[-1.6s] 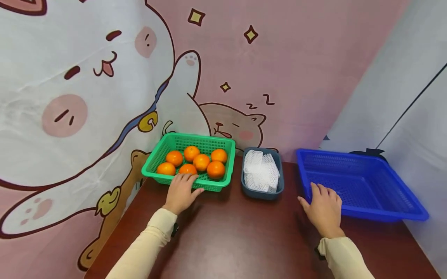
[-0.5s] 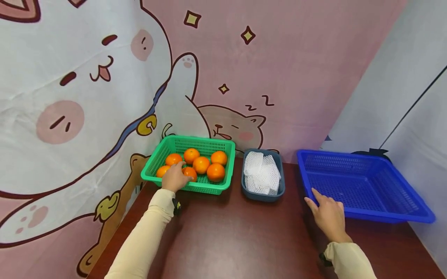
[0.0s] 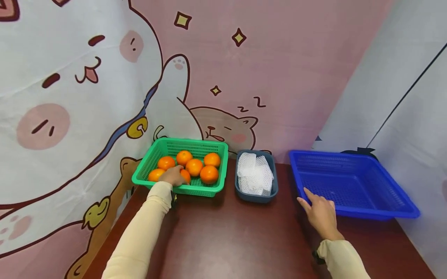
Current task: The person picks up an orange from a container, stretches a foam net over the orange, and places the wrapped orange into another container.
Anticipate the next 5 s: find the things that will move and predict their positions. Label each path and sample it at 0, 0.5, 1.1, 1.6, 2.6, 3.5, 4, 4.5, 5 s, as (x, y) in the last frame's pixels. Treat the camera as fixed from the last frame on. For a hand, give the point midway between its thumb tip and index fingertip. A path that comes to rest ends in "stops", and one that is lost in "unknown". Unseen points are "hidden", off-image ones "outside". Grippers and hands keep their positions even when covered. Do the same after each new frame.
orange: (184, 177) (184, 170) (238, 205) (252, 226) (244, 225) stops
left hand: (191, 175) (192, 169) (246, 205) (260, 226) (252, 224) (247, 218) (211, 187) stops
right hand: (307, 194) (307, 194) (306, 194) (306, 193) (306, 193) (306, 193) (307, 194) (303, 187) (263, 183)

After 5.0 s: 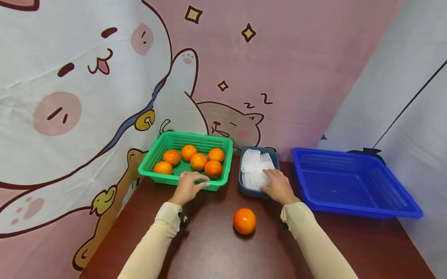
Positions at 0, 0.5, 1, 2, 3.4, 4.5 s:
orange: (244, 221) (244, 221) (244, 221) (244, 221) (246, 221) (258, 198)
white foam net: (258, 170) (260, 172) (261, 172) (257, 196) (267, 204) (265, 213)
left hand: (214, 183) (215, 183) (228, 181) (255, 194) (251, 202) (261, 195)
right hand: (267, 179) (273, 174) (277, 174) (273, 188) (276, 195) (272, 198)

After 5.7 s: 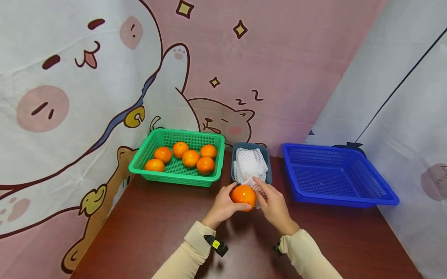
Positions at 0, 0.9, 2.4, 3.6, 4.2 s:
orange: (244, 198) (245, 200) (239, 192) (237, 188) (238, 186)
white foam net: (253, 188) (249, 191) (243, 187) (239, 186) (238, 189)
left hand: (249, 194) (251, 198) (241, 187) (239, 185) (237, 185)
right hand: (260, 186) (259, 191) (258, 197) (255, 195) (255, 193)

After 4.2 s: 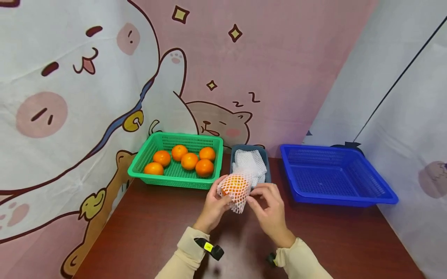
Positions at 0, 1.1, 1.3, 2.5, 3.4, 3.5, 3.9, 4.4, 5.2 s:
orange: (235, 188) (243, 192) (241, 195) (252, 199) (274, 177) (283, 168) (309, 149) (301, 166) (302, 170)
white foam net: (235, 190) (245, 194) (244, 196) (250, 200) (272, 177) (281, 168) (306, 149) (300, 167) (304, 172)
left hand: (235, 186) (246, 189) (246, 191) (212, 182) stops
right hand: (253, 194) (254, 192) (256, 190) (255, 198) (278, 176) (287, 168) (314, 147) (307, 165) (308, 151)

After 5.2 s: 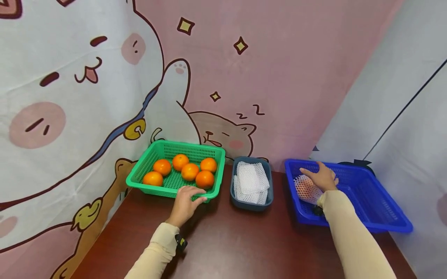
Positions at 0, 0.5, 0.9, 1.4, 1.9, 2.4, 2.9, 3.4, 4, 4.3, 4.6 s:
orange: (205, 180) (205, 180) (205, 180) (205, 180) (208, 179) (210, 173) (235, 206) (240, 234) (241, 235) stops
left hand: (211, 197) (211, 197) (211, 197) (214, 178) (215, 179) (218, 173) (244, 206) (249, 235) stops
right hand: (314, 166) (305, 194) (303, 208) stops

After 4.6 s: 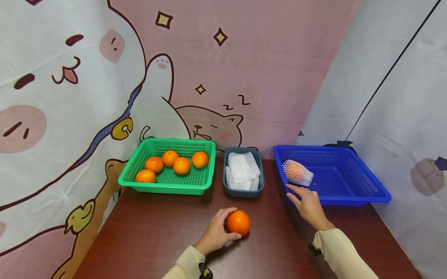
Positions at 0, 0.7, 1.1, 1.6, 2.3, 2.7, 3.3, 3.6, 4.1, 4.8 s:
white foam net: (244, 167) (244, 167) (244, 167) (244, 167) (244, 167) (244, 167) (241, 168) (241, 168) (241, 180) (237, 196)
left hand: (245, 223) (247, 226) (246, 227) (217, 196) (200, 188) (200, 188) (201, 187) (201, 187) (231, 193) (234, 196)
right hand: (292, 190) (293, 190) (293, 190) (292, 191) (281, 175) (247, 174) (249, 173) (251, 171) (247, 184) (251, 184)

